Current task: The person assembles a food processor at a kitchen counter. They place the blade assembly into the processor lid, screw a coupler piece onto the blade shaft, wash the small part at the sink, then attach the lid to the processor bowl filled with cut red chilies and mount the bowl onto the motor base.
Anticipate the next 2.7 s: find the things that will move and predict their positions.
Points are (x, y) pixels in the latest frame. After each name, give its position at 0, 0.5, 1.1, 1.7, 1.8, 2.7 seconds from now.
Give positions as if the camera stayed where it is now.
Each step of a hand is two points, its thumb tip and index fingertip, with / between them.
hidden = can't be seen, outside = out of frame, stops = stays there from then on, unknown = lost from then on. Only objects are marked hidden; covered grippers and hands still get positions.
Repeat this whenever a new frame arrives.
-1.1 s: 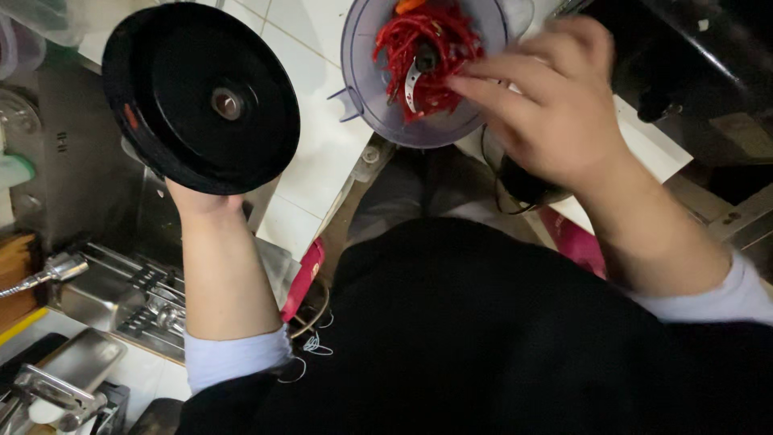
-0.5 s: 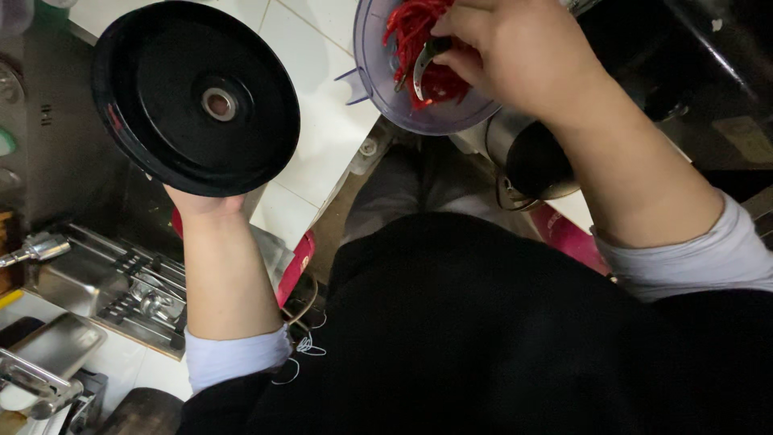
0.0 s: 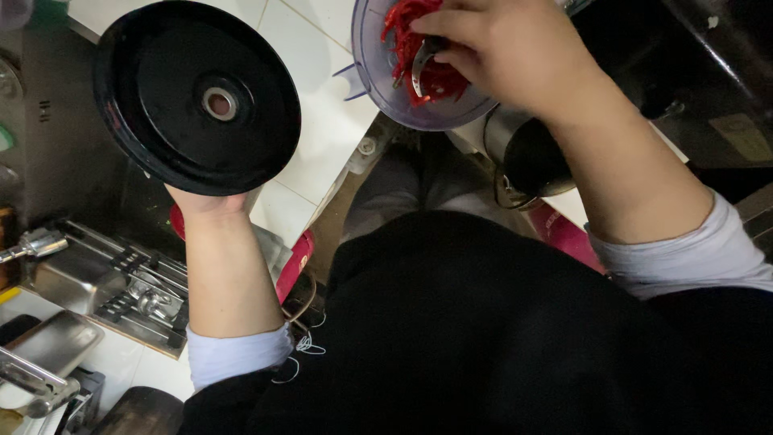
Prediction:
round black processor lid: (198, 99) (199, 97) (263, 97) (298, 93) (297, 93) (290, 99)
left hand: (165, 113)/(184, 78) (169, 110)/(187, 77) (270, 110)/(246, 82) (315, 110)/(297, 96) (316, 111)/(301, 101) (327, 158)/(272, 92)
right hand: (443, 58)/(426, 22) (437, 59)/(440, 33) (584, 80)/(605, 41) (544, 112)/(552, 89) (545, 116)/(555, 93) (563, 160)/(577, 141)

